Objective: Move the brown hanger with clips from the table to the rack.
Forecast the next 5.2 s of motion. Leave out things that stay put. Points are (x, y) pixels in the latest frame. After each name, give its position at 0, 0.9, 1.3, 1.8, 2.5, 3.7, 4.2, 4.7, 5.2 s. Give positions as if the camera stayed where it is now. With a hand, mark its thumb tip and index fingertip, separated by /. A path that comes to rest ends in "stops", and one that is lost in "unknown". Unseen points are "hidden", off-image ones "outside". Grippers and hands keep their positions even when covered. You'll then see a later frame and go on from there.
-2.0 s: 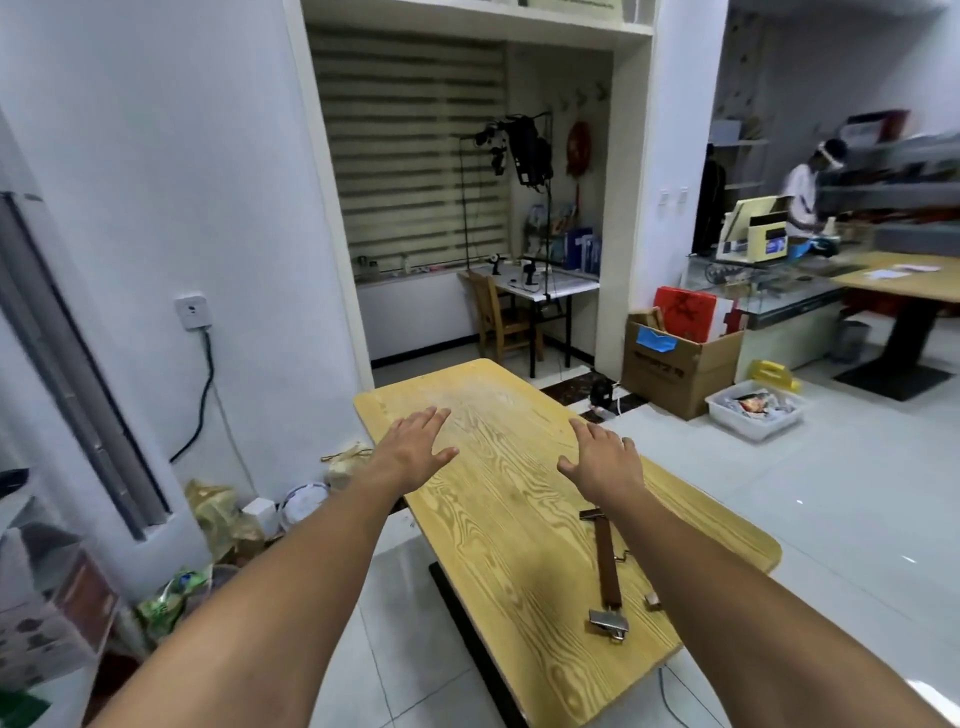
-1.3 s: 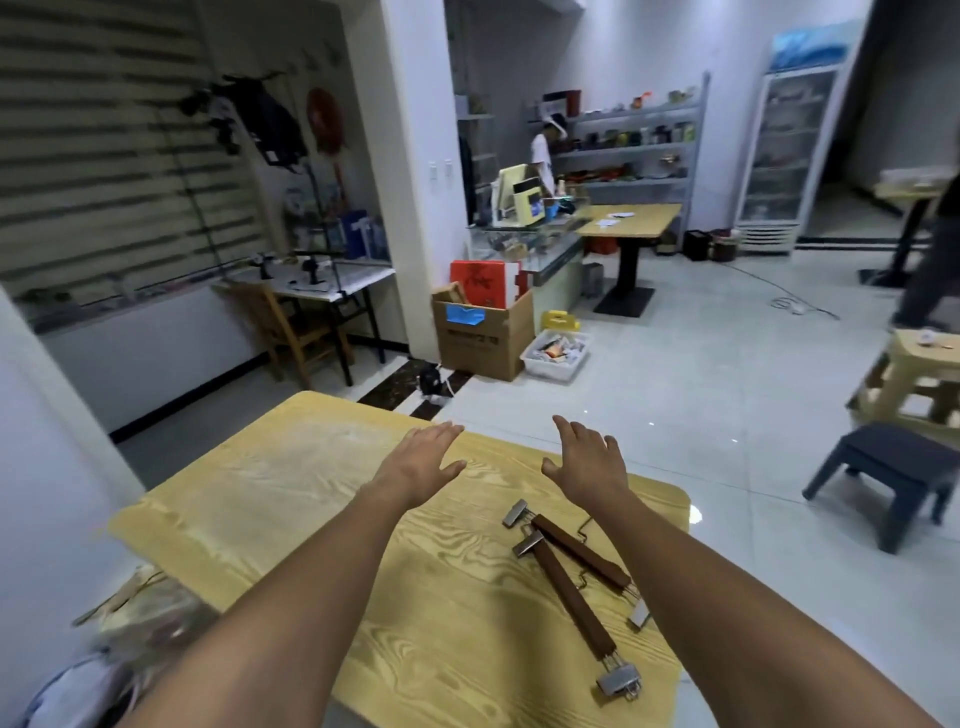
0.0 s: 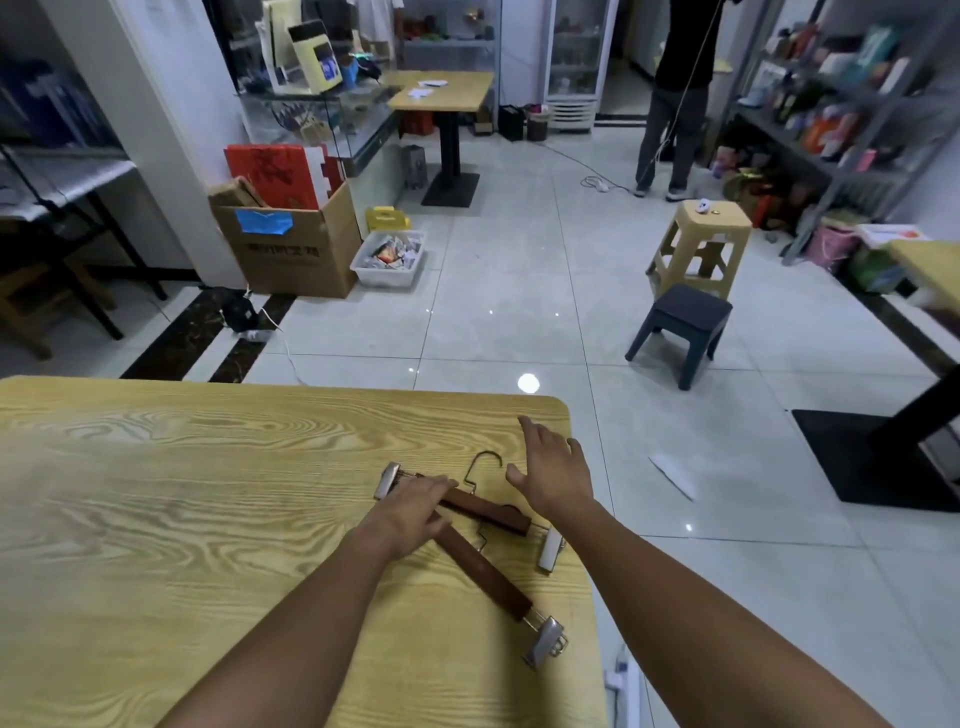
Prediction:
brown wooden clip hanger: (473, 561) (471, 583) (461, 586) (450, 583) (355, 514) hidden hidden hidden hidden
brown wooden clip hanger: (470, 504) (470, 504) (452, 517) (452, 508) (430, 405) outside hidden hidden hidden
left hand: (450, 514)/(455, 474) (456, 570)/(466, 536) (452, 581)/(456, 551) (438, 577)/(447, 554) (361, 524)/(352, 498) unknown
right hand: (510, 460)/(525, 410) (505, 501)/(518, 463) (472, 542)/(487, 519) (490, 538)/(487, 514) (433, 419)/(464, 414) outside unknown

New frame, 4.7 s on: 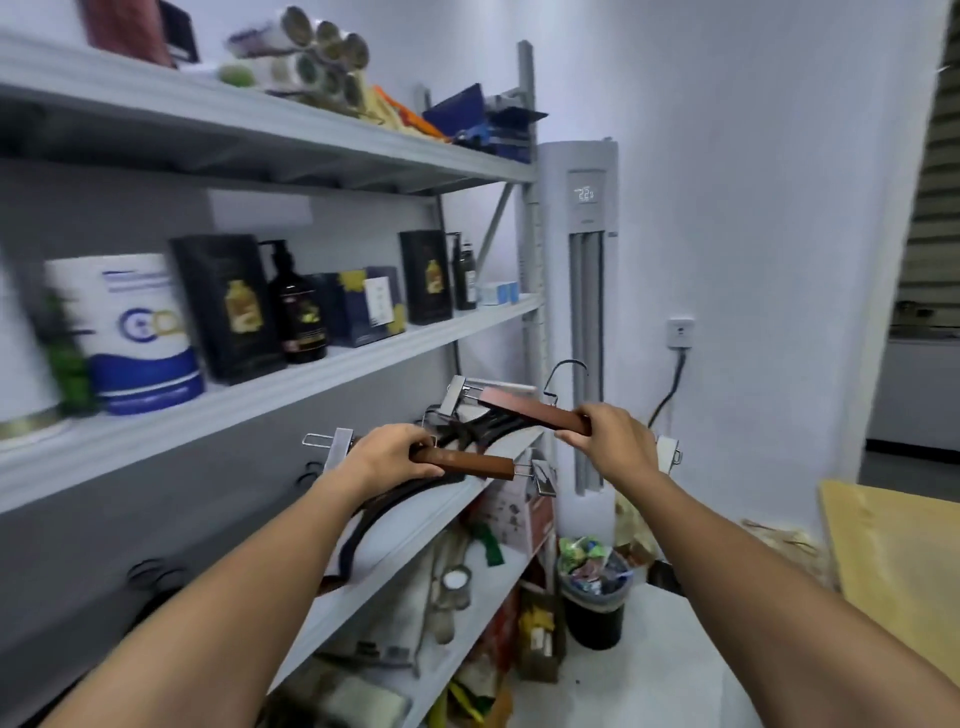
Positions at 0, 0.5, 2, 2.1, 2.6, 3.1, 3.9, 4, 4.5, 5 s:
brown wooden clip hanger: (438, 458) (122, 624) hidden hidden hidden hidden outside outside outside outside
brown wooden clip hanger: (549, 416) (344, 477) outside outside outside outside outside outside outside outside
left hand: (443, 467)/(430, 448) (139, 635)/(111, 616) unknown
right hand: (556, 430)/(572, 421) (354, 488)/(379, 477) outside outside outside outside outside outside outside outside

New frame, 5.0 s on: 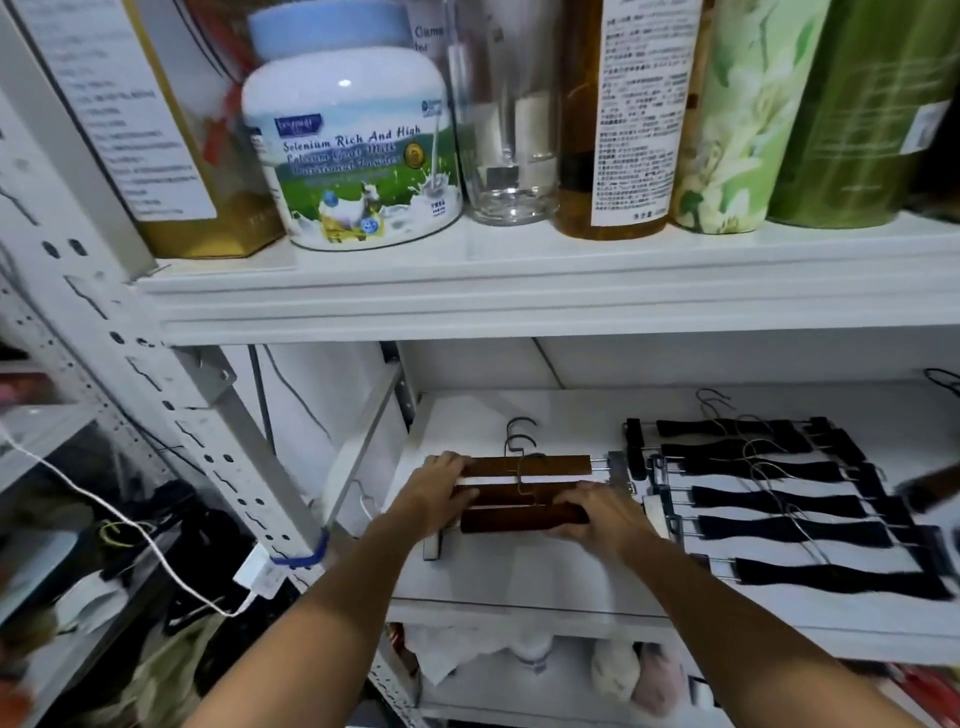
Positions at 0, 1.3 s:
left hand: (474, 484)/(472, 455) (515, 530)/(503, 460)
right hand: (545, 530)/(550, 497) (538, 510)/(557, 466)

